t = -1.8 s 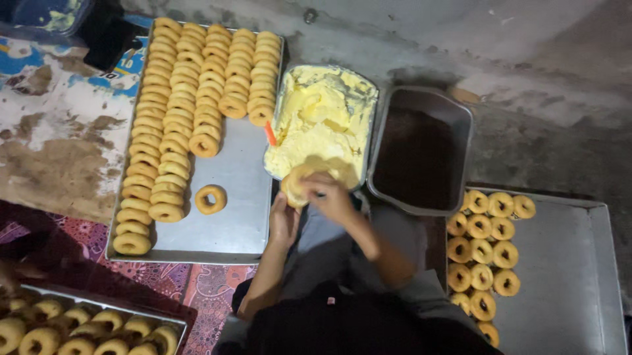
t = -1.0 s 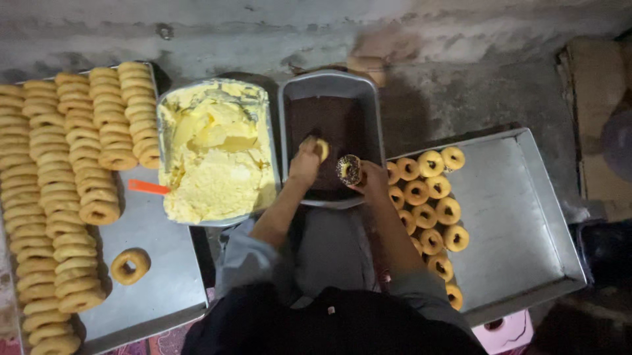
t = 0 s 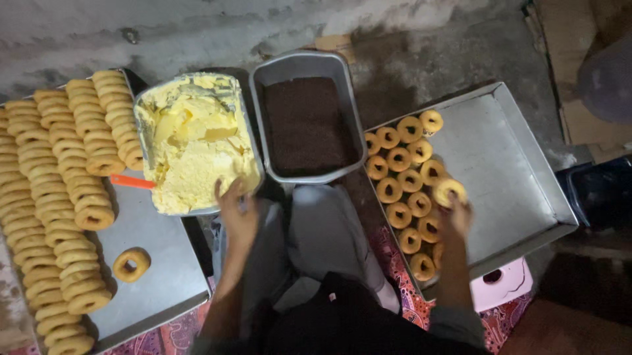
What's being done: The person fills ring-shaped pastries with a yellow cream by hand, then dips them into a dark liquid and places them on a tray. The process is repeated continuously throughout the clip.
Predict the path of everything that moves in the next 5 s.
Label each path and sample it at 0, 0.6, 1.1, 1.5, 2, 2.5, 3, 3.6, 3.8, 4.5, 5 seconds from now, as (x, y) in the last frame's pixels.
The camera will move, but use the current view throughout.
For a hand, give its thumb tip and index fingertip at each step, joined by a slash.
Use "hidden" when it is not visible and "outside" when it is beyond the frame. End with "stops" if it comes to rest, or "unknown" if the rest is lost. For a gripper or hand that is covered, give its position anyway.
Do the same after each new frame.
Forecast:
ring doughnut: (449, 192) (456, 224) stops
ring doughnut: (131, 264) (131, 264) (90, 293) (91, 309) (145, 281) (186, 257) (168, 242) (166, 200) (190, 223) (333, 159) (335, 142)
ring doughnut: (89, 301) (89, 301) (69, 324) (79, 319) (143, 286) (191, 259) (183, 245) (187, 225) (182, 223) (303, 163) (315, 141)
left hand: (250, 195)/(240, 180) (116, 279)/(116, 285) (57, 325)/(64, 330) (75, 311)/(61, 338) (136, 278)/(133, 282) (166, 263)/(178, 252) (158, 247)/(173, 230) (160, 237)/(173, 218) (161, 235)/(174, 217) (298, 165)/(301, 164) (299, 142)/(311, 137)
right hand: (452, 194)/(453, 188) (455, 212)/(472, 223) (414, 201)/(428, 197) (345, 199)/(354, 189) (265, 235)/(262, 221) (203, 273)/(186, 261) (182, 252)/(170, 246) (172, 225)/(161, 217) (198, 239)/(183, 237) (335, 158)/(335, 155) (343, 150)/(342, 140)

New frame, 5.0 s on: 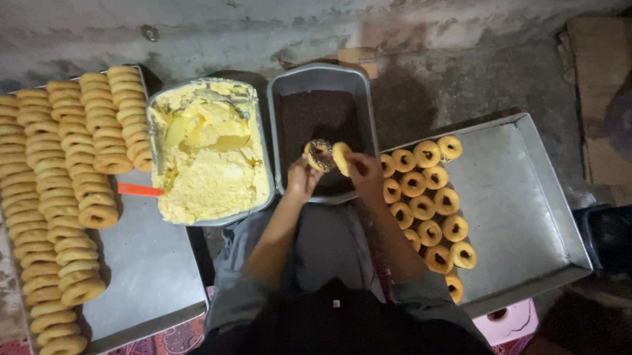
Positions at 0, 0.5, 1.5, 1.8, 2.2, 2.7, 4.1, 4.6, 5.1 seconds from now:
ring doughnut: (342, 159) (355, 166) (478, 280) stops
ring doughnut: (320, 155) (347, 172) hidden hidden hidden hidden hidden hidden hidden
ring doughnut: hidden hidden (80, 293) (80, 293) (72, 304) (88, 294) (157, 259) (165, 254) (278, 194)
ring doughnut: hidden hidden hidden hidden (70, 316) (78, 309) (177, 258) (178, 256) (259, 211)
left hand: (304, 155)/(317, 150) (325, 172)/(332, 171) (233, 284)/(240, 283) (130, 290)/(94, 300) (76, 291)/(70, 308) (85, 297)/(50, 325) (149, 255)/(173, 238) (158, 259)/(174, 240) (241, 216)/(252, 204)
right hand: (349, 168)/(349, 158) (368, 170)/(364, 162) (470, 275)/(466, 269) (486, 275)/(519, 271) (384, 224)/(393, 213) (281, 251)/(277, 241) (177, 265)/(163, 262) (188, 265)/(172, 263) (286, 201)/(283, 193)

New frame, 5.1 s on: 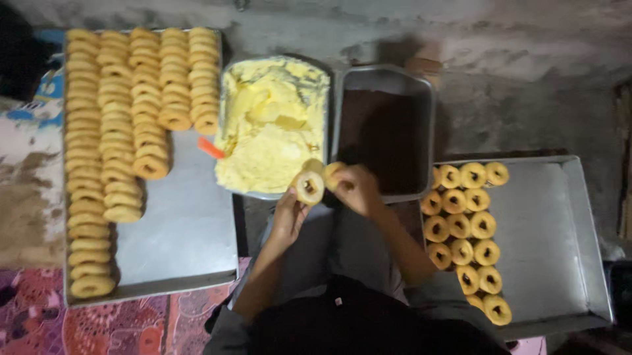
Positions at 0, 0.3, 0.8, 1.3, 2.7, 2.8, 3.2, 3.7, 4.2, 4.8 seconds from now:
ring doughnut: (335, 176) (389, 159) (374, 150) (500, 228) (493, 196) stops
ring doughnut: (309, 187) (369, 151) (370, 155) hidden hidden hidden hidden hidden hidden hidden
ring doughnut: hidden hidden (158, 206) (158, 206) (114, 208) (113, 208) (100, 225) (219, 231) (229, 170) (220, 176)
ring doughnut: hidden hidden hidden hidden hidden hidden (100, 232) (225, 226) (222, 213) (218, 213)
left hand: (293, 189)/(303, 180) (366, 154)/(363, 145) (357, 151)/(368, 149) (338, 169)/(338, 158) (119, 186)/(98, 196) (129, 191)/(103, 198) (106, 213)/(83, 234) (215, 219)/(220, 219) (200, 214)/(217, 200) (195, 211)/(210, 202)
right hand: (339, 184)/(338, 176) (393, 163)/(396, 157) (391, 152)/(396, 140) (507, 229)/(504, 224) (463, 168)/(484, 172) (417, 164)/(432, 161) (291, 205)/(292, 196) (249, 233)/(247, 209) (246, 179)/(238, 173) (239, 187)/(232, 181)

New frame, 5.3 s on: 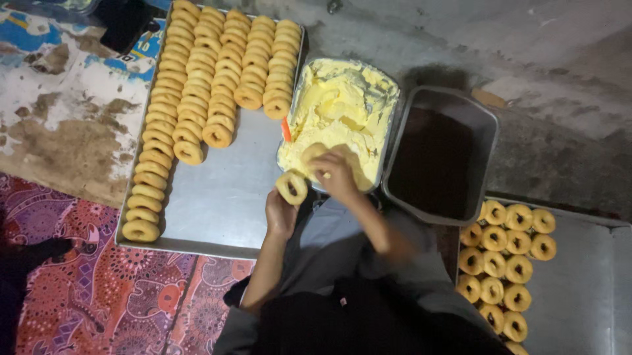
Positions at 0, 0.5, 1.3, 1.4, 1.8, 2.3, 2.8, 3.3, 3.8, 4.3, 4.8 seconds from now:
ring doughnut: (316, 158) (346, 177) (448, 181) (438, 167) (454, 183) (552, 277) (547, 266) (553, 265) (545, 264) stops
ring doughnut: (291, 187) (337, 187) (433, 164) (443, 172) (463, 182) hidden hidden hidden hidden hidden hidden
ring doughnut: hidden hidden hidden hidden hidden hidden hidden hidden hidden (144, 214) (210, 202)
ring doughnut: hidden hidden hidden hidden hidden hidden hidden hidden hidden (151, 225) (199, 206)
ring doughnut: hidden hidden hidden hidden hidden hidden hidden hidden (125, 256) (259, 195) (259, 195)
ring doughnut: hidden hidden hidden hidden hidden hidden hidden hidden (131, 243) (251, 186) (251, 186)
ring doughnut: hidden hidden hidden hidden hidden hidden hidden hidden (138, 230) (266, 172) (266, 172)
metal tray of plain doughnuts: (212, 130) (212, 130) (212, 130) (212, 130) (212, 130) (212, 130) (210, 135) (208, 164) stops
left hand: (274, 186)/(289, 175) (330, 183)/(340, 175) (426, 158)/(430, 160) (429, 165)/(439, 166) (451, 172)/(451, 172) (292, 234)/(272, 227) (273, 255)/(262, 263) (263, 281)/(254, 278) (168, 221)/(117, 230) (188, 193)/(145, 198) (219, 208)/(205, 195)
right hand: (313, 171)/(308, 164) (348, 191)/(347, 181) (469, 183)/(470, 176) (467, 181)/(472, 172) (491, 187)/(483, 178) (585, 269)/(582, 272) (591, 264)/(618, 283) (560, 267)/(577, 271) (511, 253)/(524, 255) (484, 244)/(496, 242) (471, 245)/(478, 243)

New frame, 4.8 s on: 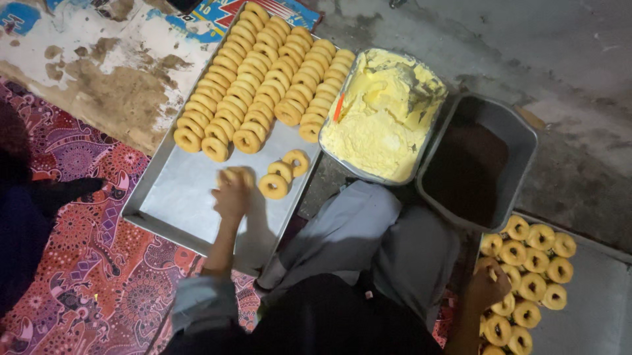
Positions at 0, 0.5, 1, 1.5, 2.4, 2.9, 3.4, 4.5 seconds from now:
ring doughnut: (240, 177) (333, 227) (394, 216) (363, 139) (346, 164) (418, 184) (496, 194) (613, 310)
ring doughnut: (229, 179) (322, 224) (333, 218) (323, 188) (325, 171) (375, 180) (463, 181) hidden
left hand: (247, 186)/(236, 171) (345, 231)/(320, 205) (334, 211)/(327, 208) (307, 174)/(319, 176) (313, 159)/(329, 156) (364, 176)/(375, 171) (461, 186)/(458, 182) (427, 190)/(435, 176)
right hand: (490, 264)/(498, 263) (408, 236)/(399, 224) (387, 214)/(390, 196) (351, 158)/(351, 147) (346, 183)/(341, 174) (397, 200)/(395, 190) (476, 201)/(477, 193) (599, 316)/(600, 313)

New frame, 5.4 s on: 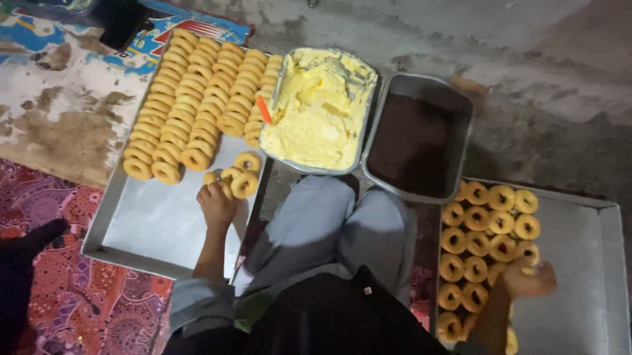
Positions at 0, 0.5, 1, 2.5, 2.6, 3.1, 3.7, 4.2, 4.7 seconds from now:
ring doughnut: (224, 189) (318, 211) (292, 207) (310, 168) (304, 170) (321, 174) (326, 174) (410, 176) (426, 178)
ring doughnut: (211, 180) (306, 234) (282, 215) (281, 185) (288, 183) (311, 175) (315, 177) (366, 174) (394, 168)
left hand: (236, 195)/(214, 184) (301, 234)/(294, 217) (265, 203)/(268, 204) (263, 181)/(276, 172) (273, 180)/(285, 171) (307, 187)/(313, 182) (305, 181)/(315, 167) (367, 171)/(373, 168) (388, 162)/(396, 164)
right hand: (533, 248)/(554, 257) (322, 219)/(321, 203) (283, 221)/(289, 207) (302, 184)/(295, 173) (303, 182)/(297, 170) (324, 182)/(327, 165) (340, 186)/(334, 176) (410, 176)/(410, 168) (438, 182)/(440, 170)

